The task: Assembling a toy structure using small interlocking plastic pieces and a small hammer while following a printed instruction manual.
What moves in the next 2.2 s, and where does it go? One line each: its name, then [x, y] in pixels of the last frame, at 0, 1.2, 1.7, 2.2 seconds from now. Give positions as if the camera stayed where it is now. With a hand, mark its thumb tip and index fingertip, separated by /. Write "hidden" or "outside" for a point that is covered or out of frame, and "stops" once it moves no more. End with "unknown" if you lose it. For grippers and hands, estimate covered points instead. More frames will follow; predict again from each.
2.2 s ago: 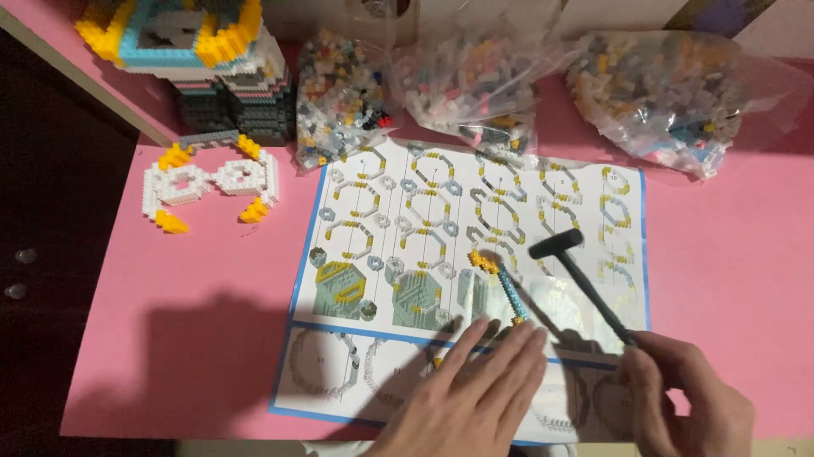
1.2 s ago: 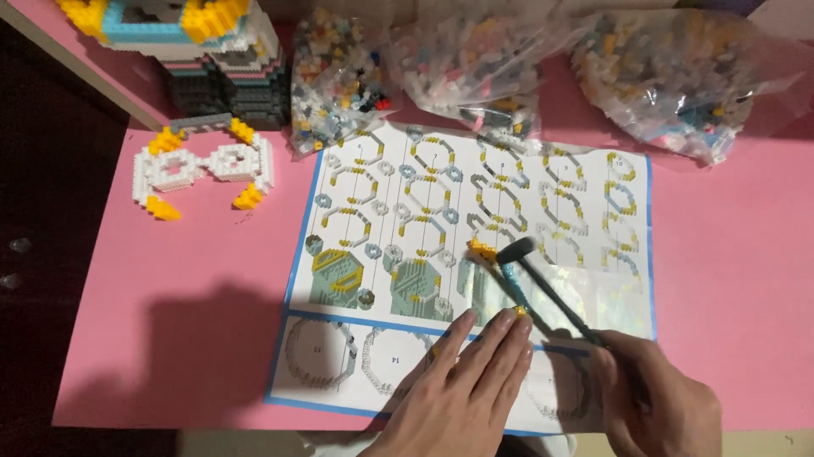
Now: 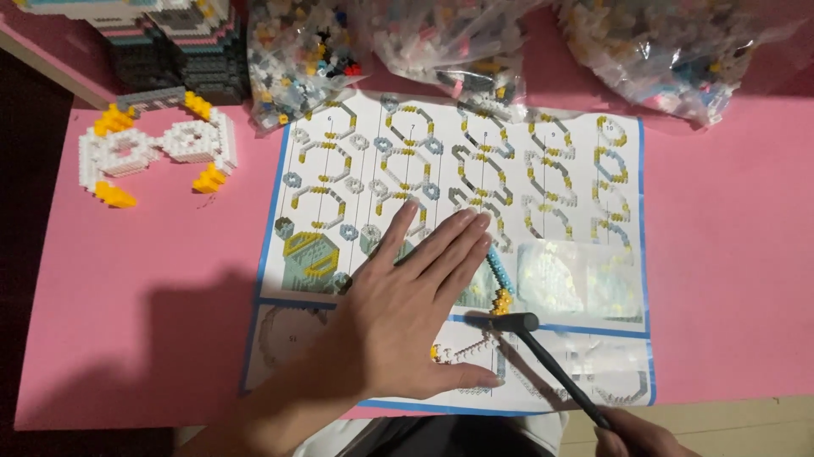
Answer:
small black hammer: [555, 368] [628, 234] stops
curved yellow, blue and white brick strip: [502, 292] [422, 350] [398, 353] [470, 362]
left hand: [501, 387]/[493, 233] [392, 339]/[370, 262] [216, 348]/[151, 294] [277, 357]/[260, 311]
right hand: [608, 426]/[593, 424] [671, 275]/[694, 256] [356, 317]/[376, 277] [453, 318]/[459, 297]

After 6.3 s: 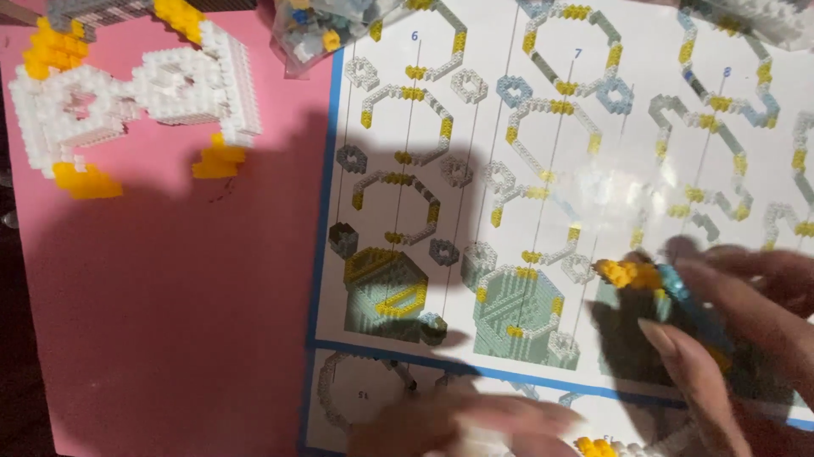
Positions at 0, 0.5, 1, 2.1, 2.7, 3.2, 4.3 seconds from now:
curved yellow, blue and white brick strip: hidden [691, 381] [639, 443] outside outside outside outside
small white brick piece: hidden [436, 411] hidden outside [519, 456] outside outside
left hand: [521, 443]/[565, 415] [414, 365]/[511, 406] unknown

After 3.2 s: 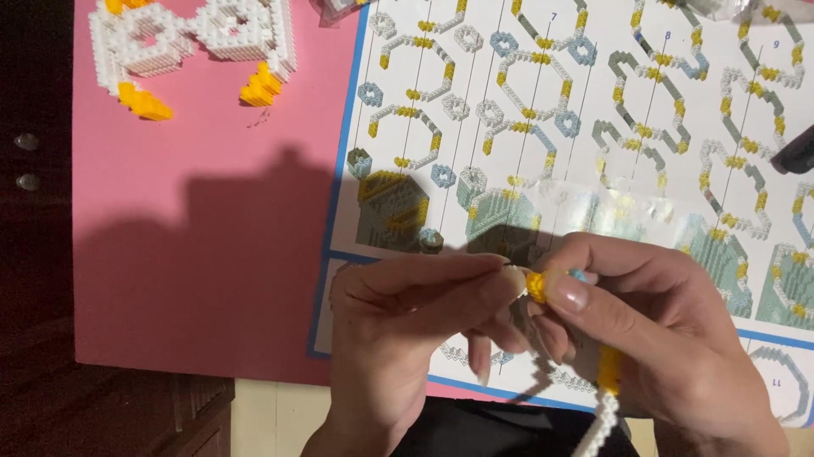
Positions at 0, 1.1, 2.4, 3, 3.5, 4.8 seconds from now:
curved yellow, blue and white brick strip: [607, 340] [610, 342] [611, 336] [607, 336] [606, 342] [587, 334]
left hand: [505, 291]/[506, 269] [493, 273]/[504, 261] [498, 276]/[506, 261] [498, 274]/[506, 267] [496, 281]/[497, 258] [495, 289]/[489, 273]
right hand: [552, 280]/[543, 327] [546, 272]/[537, 317] [551, 267]/[536, 311] [547, 268]/[531, 311] [541, 272]/[534, 319] [537, 282]/[521, 311]

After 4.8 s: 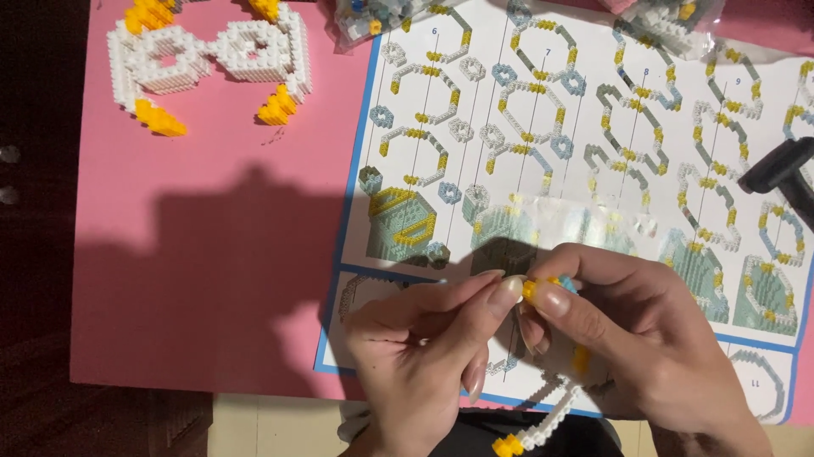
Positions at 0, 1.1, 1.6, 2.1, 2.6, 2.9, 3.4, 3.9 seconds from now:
small black hammer: [799, 198] [799, 198] [799, 198] [799, 198] [799, 198] [799, 198] [813, 242] [704, 231]
curved yellow, blue and white brick strip: [581, 340] [582, 341] [577, 345] [574, 346] [575, 333] [657, 307] [635, 267] [635, 267]
small white brick piece: [519, 291] [514, 291] [507, 284] [509, 286] [514, 279] [555, 233] [621, 161] [621, 161]
left hand: [502, 297]/[496, 282] [495, 292]/[496, 279] [489, 290]/[488, 267] [490, 290]/[492, 272] [510, 284]/[504, 269] [708, 230]/[682, 217] [637, 239]/[641, 131] [585, 321]/[635, 95]
right hand: [537, 291]/[522, 319] [533, 289]/[525, 326] [531, 286]/[518, 316] [529, 289]/[514, 318] [579, 316]/[558, 275] outside outside [767, 328]/[769, 315]

